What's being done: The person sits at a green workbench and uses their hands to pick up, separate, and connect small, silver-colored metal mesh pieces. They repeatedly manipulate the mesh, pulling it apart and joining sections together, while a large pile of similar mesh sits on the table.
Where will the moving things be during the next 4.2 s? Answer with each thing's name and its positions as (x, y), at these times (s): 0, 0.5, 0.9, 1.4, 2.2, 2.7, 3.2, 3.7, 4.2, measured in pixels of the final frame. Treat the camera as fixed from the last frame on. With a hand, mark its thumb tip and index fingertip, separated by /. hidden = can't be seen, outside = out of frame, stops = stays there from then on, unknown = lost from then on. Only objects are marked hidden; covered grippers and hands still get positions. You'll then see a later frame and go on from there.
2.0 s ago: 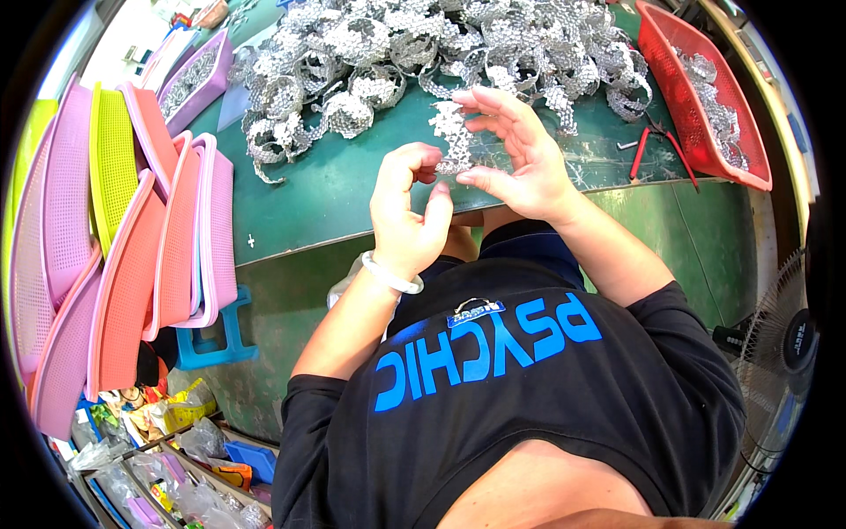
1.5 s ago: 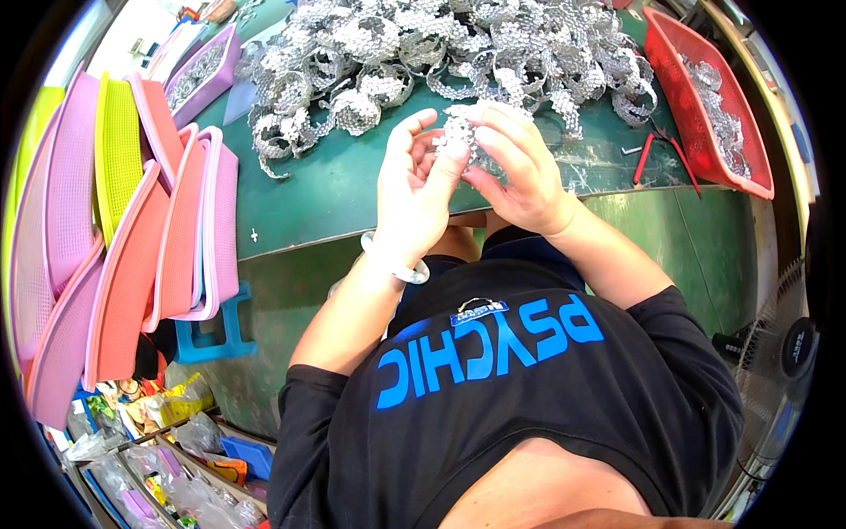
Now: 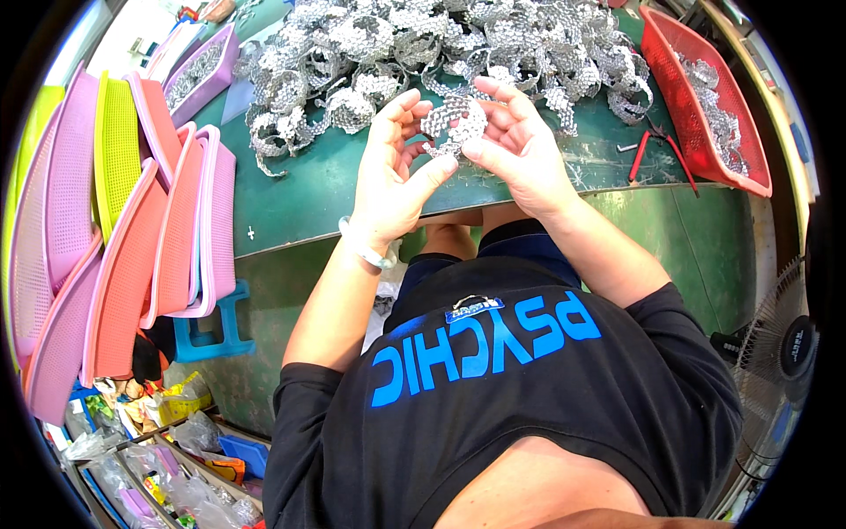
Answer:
left hand: (458, 166)/(414, 93) (450, 155)/(411, 95) (440, 151)/(405, 106) (433, 149)/(407, 128) (439, 150)/(409, 126) (441, 151)/(403, 120) (441, 155)/(406, 119) (436, 156)/(421, 125) (433, 156)/(429, 137)
right hand: (465, 148)/(476, 84) (463, 142)/(469, 94) (463, 139)/(466, 96) (468, 133)/(469, 93) (475, 132)/(464, 88) (473, 134)/(461, 85) (473, 144)/(461, 79) (471, 141)/(458, 87) (468, 144)/(458, 91)

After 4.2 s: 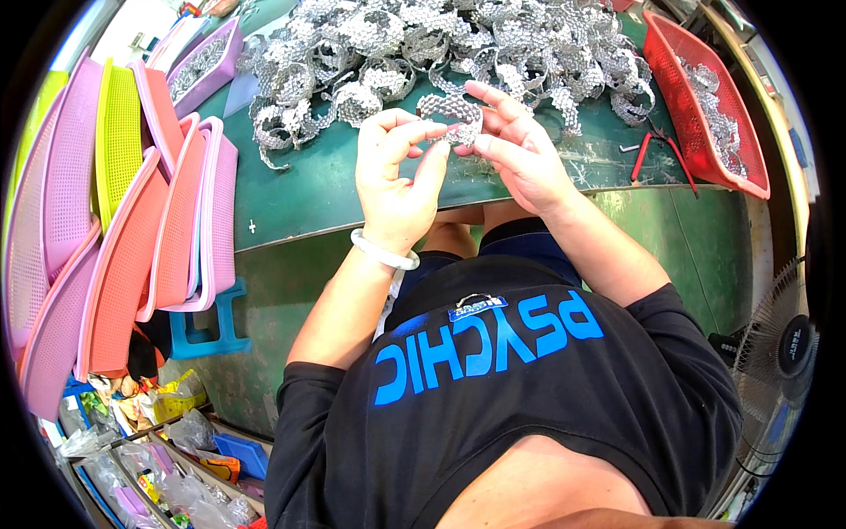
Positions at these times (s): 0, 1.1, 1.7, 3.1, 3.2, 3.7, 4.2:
silver metal mesh cuff: (452, 118) (447, 125) (446, 127) (495, 131) (493, 127) (494, 123) (494, 130)
right hand: (476, 139)/(467, 87) (475, 136)/(464, 96) (474, 139)/(460, 102) (521, 155)/(510, 121) stops

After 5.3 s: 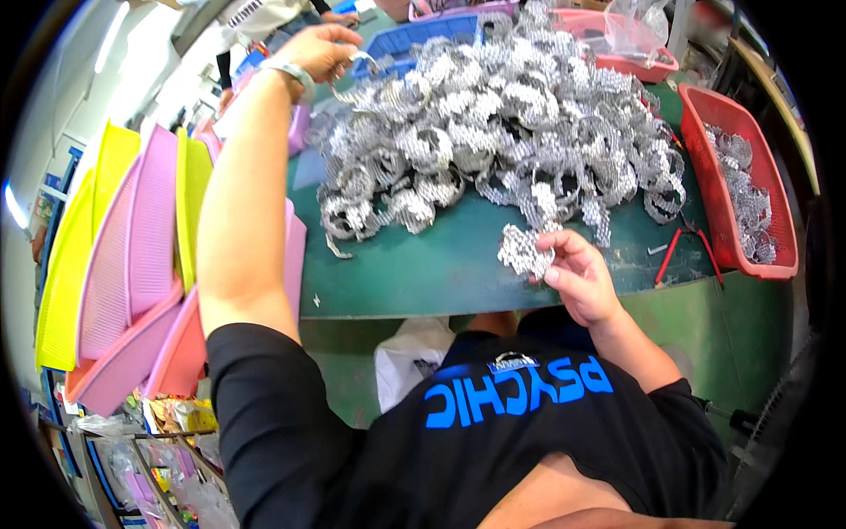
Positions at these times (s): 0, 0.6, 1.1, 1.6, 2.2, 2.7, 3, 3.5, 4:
silver metal mesh cuff: (525, 251) (517, 260) (501, 266) (479, 265) (480, 250) (482, 240) (477, 237) (461, 237) (458, 234)
silver metal mesh cuff: (357, 75) (426, 269) (419, 282) (421, 280) (421, 272) (425, 269) (423, 264) (424, 265) (414, 264)
left hand: (357, 53)/(364, 43) (429, 282)/(439, 251) (410, 304)/(377, 249) (424, 301)/(397, 239) (435, 285)/(393, 223) (447, 283)/(392, 222) (448, 274)/(381, 218) (452, 276)/(380, 222) (447, 268)/(366, 226)
right hand: (547, 273)/(540, 240) (540, 281)/(532, 252) (522, 283)/(514, 257) (501, 282)/(493, 256) (505, 267)/(491, 238) (506, 254)/(494, 228) (502, 252)/(489, 224) (485, 250)/(472, 225) (482, 245)/(467, 220)

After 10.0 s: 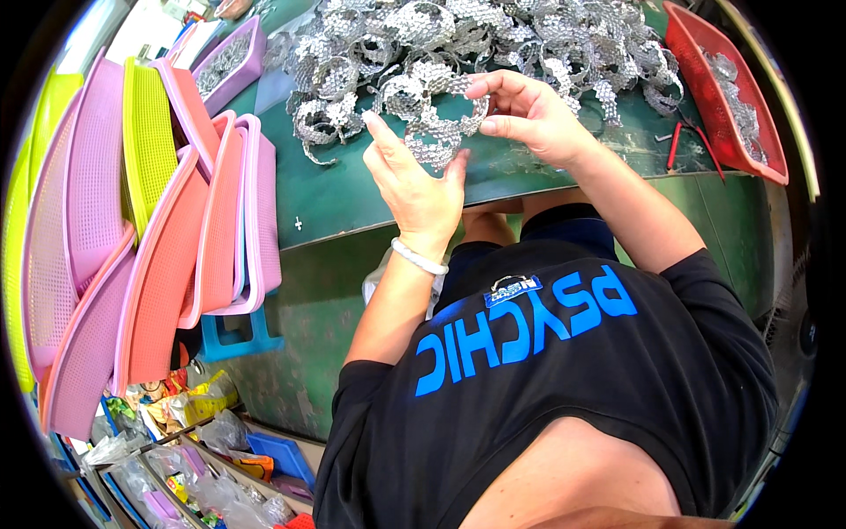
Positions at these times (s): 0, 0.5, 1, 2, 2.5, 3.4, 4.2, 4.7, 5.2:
silver metal mesh cuff: (456, 106) (458, 106) (470, 104) (493, 116) (489, 124) (492, 108) (512, 108) (510, 117) (502, 113)
silver metal mesh cuff: (432, 143) (430, 146) (422, 151) (441, 154) (456, 148) (449, 139) (445, 150) (446, 148) (437, 116)
left hand: (461, 158)/(364, 116) (459, 161)/(361, 119) (454, 165)/(357, 123) (475, 161)/(433, 134) (486, 160)/(442, 124) (476, 156)/(423, 113) (408, 155)/(417, 109) (411, 159)/(423, 146) (421, 111)/(425, 111)
right hand: (482, 125)/(466, 95) (484, 126)/(472, 97) (492, 129)/(488, 96) (526, 125)/(507, 108) (521, 130)/(502, 113) (525, 120)/(507, 99) (546, 121)/(526, 100) (541, 130)/(523, 107) (538, 123)/(515, 104)

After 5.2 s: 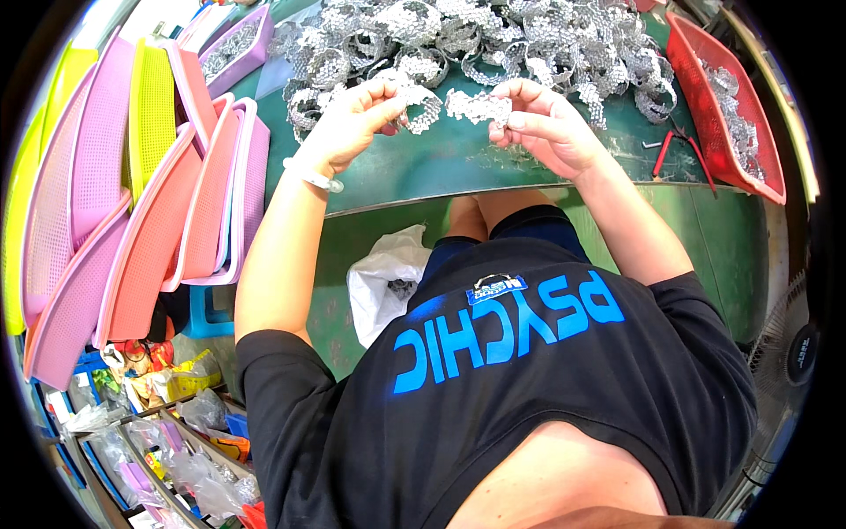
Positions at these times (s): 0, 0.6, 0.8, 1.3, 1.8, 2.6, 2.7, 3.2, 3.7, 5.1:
silver metal mesh cuff: (478, 107) (471, 128) (469, 129) (464, 134) (464, 136) (463, 135) (465, 135) (466, 136) (471, 139) (473, 136)
silver metal mesh cuff: (418, 108) (428, 111) (425, 113) (430, 104) (443, 111) (446, 114) (447, 113) (448, 114) (452, 117) (455, 120)
left hand: (404, 104)/(409, 103) (403, 87)/(429, 97) (406, 84)/(431, 98) (418, 73)/(436, 92) (438, 70)/(452, 93) (456, 72)/(459, 101) (458, 73)/(460, 101) (467, 75)/(463, 102) (477, 71)/(469, 101) (475, 88)/(471, 100)
right hand: (513, 119)/(493, 100) (505, 130)/(485, 117) (502, 131)/(483, 118) (497, 133)/(475, 121) (497, 132)/(474, 123) (497, 132)/(474, 122) (497, 132)/(474, 121) (501, 133)/(475, 121) stops

